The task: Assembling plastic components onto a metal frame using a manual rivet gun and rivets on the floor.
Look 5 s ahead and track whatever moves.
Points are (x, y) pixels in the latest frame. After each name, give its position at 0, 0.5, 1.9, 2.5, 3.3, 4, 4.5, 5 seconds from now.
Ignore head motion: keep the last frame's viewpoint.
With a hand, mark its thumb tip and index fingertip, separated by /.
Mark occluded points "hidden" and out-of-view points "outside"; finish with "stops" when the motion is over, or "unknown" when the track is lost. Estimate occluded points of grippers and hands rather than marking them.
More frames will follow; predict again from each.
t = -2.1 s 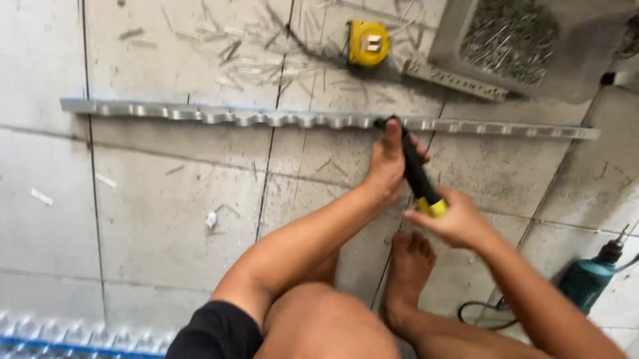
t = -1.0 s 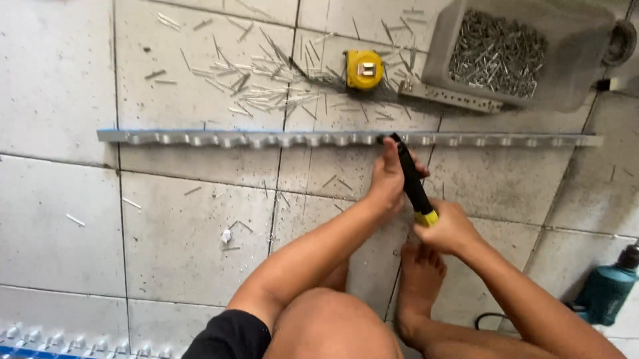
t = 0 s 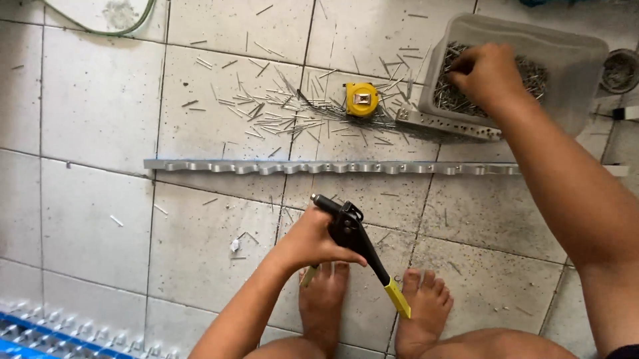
black rivet gun with yellow grips: (357, 237) (403, 230) (413, 183) (402, 193) (406, 189) (414, 201) (417, 206) (416, 199)
long metal rail with clips: (379, 168) (379, 168) (379, 168) (364, 157) (360, 163) (381, 154) (380, 156) (385, 162)
left hand: (361, 265)/(356, 235) (385, 253)/(381, 227) (344, 172)/(329, 146) (340, 151)/(341, 152) (387, 179)/(405, 182) (384, 169)/(412, 182) (384, 168)/(412, 189) (399, 161)/(418, 185)
right hand: (456, 77)/(454, 67) (404, 175)/(398, 169) (400, 236)/(406, 226) (395, 231)/(408, 238) (429, 227)/(435, 230) (437, 258)/(439, 241) (442, 262)/(436, 230) (421, 240)/(429, 241)

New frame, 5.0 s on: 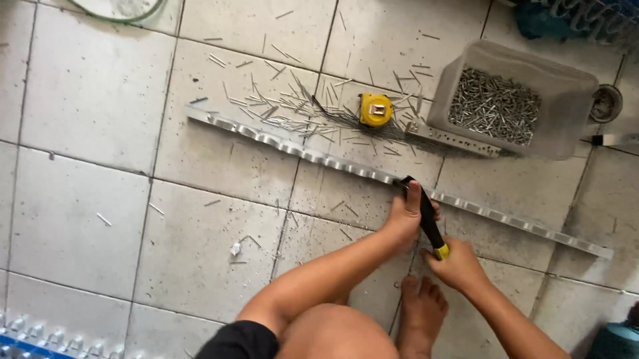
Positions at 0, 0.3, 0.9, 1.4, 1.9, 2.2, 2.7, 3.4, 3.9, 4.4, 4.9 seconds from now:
black rivet gun with yellow grips: (426, 216) (431, 208) (385, 236) (415, 242) (418, 247) (419, 245) (416, 214) (433, 225) (427, 232) (421, 235) (420, 236)
long metal rail with clips: (391, 179) (390, 174) (390, 174) (390, 174) (390, 174) (390, 174) (390, 174) (392, 190) (394, 191) (400, 189) (400, 188)
left hand: (413, 179)/(429, 202) (438, 231)/(427, 202) (391, 261)/(378, 236) (392, 258)/(394, 239) (396, 261)/(398, 244) (402, 266)/(400, 242) (388, 205)/(382, 192) (376, 211)/(373, 192) (409, 191)/(427, 210) (398, 188)/(421, 209) (393, 186)/(419, 207)
right hand: (429, 256)/(436, 257) (492, 285)/(504, 296) (467, 99)/(463, 91) (434, 195)/(426, 190) (429, 199)/(426, 201) (433, 212)/(425, 206) (418, 273)/(421, 263) (445, 271)/(454, 274) (435, 282)/(443, 281) (429, 289)/(440, 275) (434, 295)/(442, 256)

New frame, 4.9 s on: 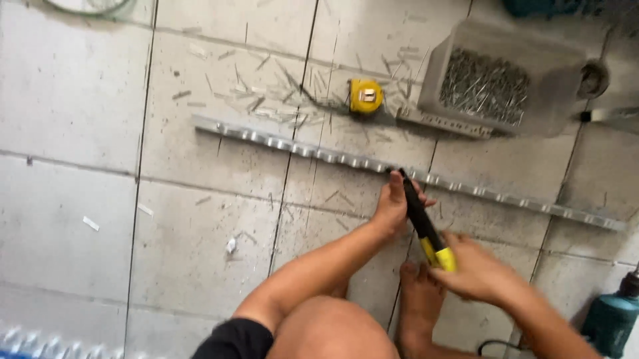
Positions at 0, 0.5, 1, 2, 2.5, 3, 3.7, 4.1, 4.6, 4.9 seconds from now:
black rivet gun with yellow grips: (419, 217) (419, 209) (388, 189) (408, 226) (410, 229) (415, 197) (413, 199) (424, 192) (416, 207) (414, 208)
long metal rail with clips: (397, 172) (407, 175) (404, 166) (404, 166) (404, 166) (404, 166) (408, 179) (416, 171) (422, 183) (418, 178)
left hand: (391, 168)/(417, 189) (397, 168)/(419, 188) (393, 214)/(389, 187) (392, 253)/(386, 220) (392, 250)/(394, 225) (410, 194)/(402, 189) (359, 184)/(360, 163) (411, 162)/(415, 177) (390, 168)/(417, 193) (382, 166)/(413, 189)
right hand: (434, 275)/(441, 236) (423, 245)/(426, 246) (478, 143)/(464, 137) (418, 174)/(405, 155) (420, 187)/(395, 162) (416, 251)/(418, 227) (436, 221)/(440, 225) (435, 232)/(445, 227) (420, 251)/(426, 240) (427, 262)/(429, 252)

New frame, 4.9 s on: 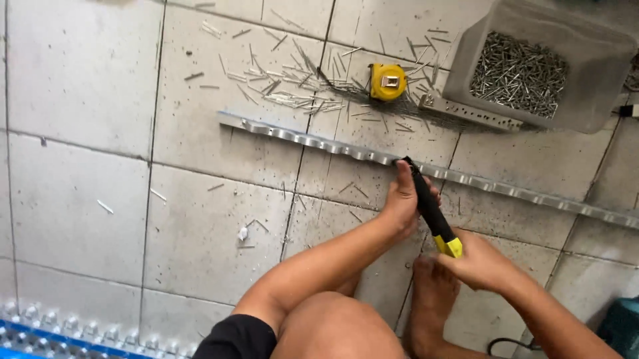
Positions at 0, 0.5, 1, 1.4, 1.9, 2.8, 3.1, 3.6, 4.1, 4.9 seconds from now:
black rivet gun with yellow grips: (428, 205) (429, 206) (434, 205) (420, 192) (409, 219) (427, 229) (402, 179) (410, 192) (419, 192) (423, 202)
left hand: (397, 160)/(429, 185) (398, 166)/(426, 183) (420, 169)/(436, 190) (430, 218)/(426, 176) (412, 246)/(403, 212) (407, 246)/(406, 226) (422, 170)/(406, 165) (363, 184)/(348, 158) (390, 149)/(423, 172) (394, 153)/(419, 178)
right hand: (439, 262)/(441, 250) (429, 264)/(447, 256) (429, 246)/(442, 248) (506, 166)/(501, 153) (504, 74)/(497, 69) (440, 197)/(420, 167) (440, 265)/(415, 198) (425, 231)/(422, 233) (427, 238)/(438, 232) (424, 255)/(436, 239)

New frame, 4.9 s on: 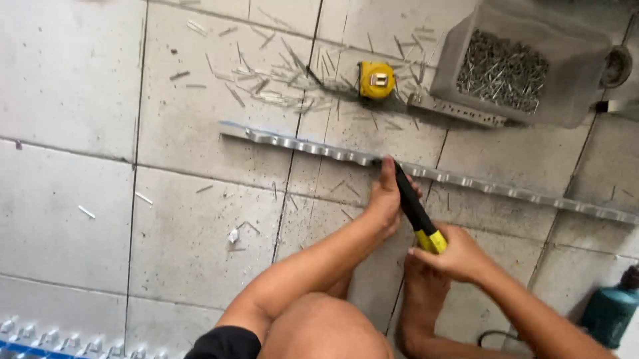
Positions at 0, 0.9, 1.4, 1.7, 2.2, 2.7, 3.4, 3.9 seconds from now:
black rivet gun with yellow grips: (412, 204) (407, 197) (399, 207) (389, 247) (409, 236) (406, 238) (400, 187) (406, 191)
small silver rivet: hidden hidden hidden hidden (431, 144) (406, 194) hidden hidden
left hand: (384, 157)/(408, 181) (388, 164)/(410, 184) (404, 233)/(400, 200) (386, 274)/(384, 238) (392, 261)/(391, 230) (388, 263)/(386, 229) (352, 194)/(336, 165) (358, 183)/(342, 144)
right hand: (414, 256)/(425, 240) (412, 237)/(423, 238) (494, 109)/(496, 108) (466, 58)/(466, 47) (435, 157)/(432, 143) (412, 195)/(398, 178) (410, 237)/(406, 226) (415, 239)/(415, 230)

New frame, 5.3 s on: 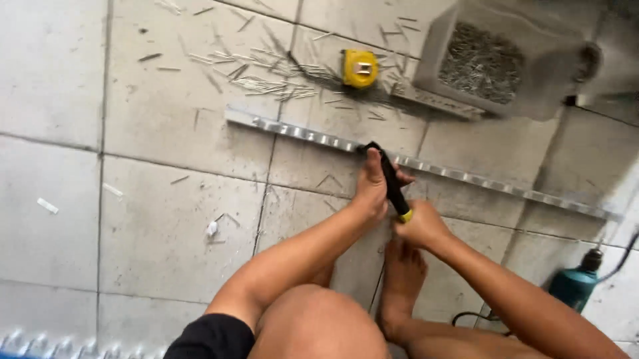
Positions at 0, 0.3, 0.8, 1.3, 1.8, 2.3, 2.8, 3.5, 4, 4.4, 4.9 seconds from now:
black rivet gun with yellow grips: (392, 184) (399, 195) (403, 201) (409, 195) (374, 207) (385, 219) (401, 220) (403, 226) (378, 198) (403, 196) (414, 193)
long metal rail with clips: (417, 166) (424, 167) (437, 174) (431, 174) (431, 174) (431, 174) (431, 174) (431, 174) (431, 174) (442, 179) (446, 178)
left hand: (368, 146)/(395, 168) (374, 153)/(398, 175) (377, 168)/(400, 183) (428, 186)/(411, 179) (374, 234)/(371, 200) (384, 244)/(375, 216) (384, 239)/(380, 213) (383, 245)/(387, 219) (353, 202)/(340, 179) (351, 186)/(349, 153) (351, 182)/(353, 151)
right hand: (392, 227)/(402, 220) (399, 245)/(411, 239) (399, 253)/(411, 239) (417, 250)/(422, 242) (473, 54)/(467, 39) (459, 47)/(454, 40) (427, 174)/(420, 169) (428, 193)/(420, 188) (391, 251)/(381, 236) (409, 244)/(411, 239) (421, 236)/(423, 235)

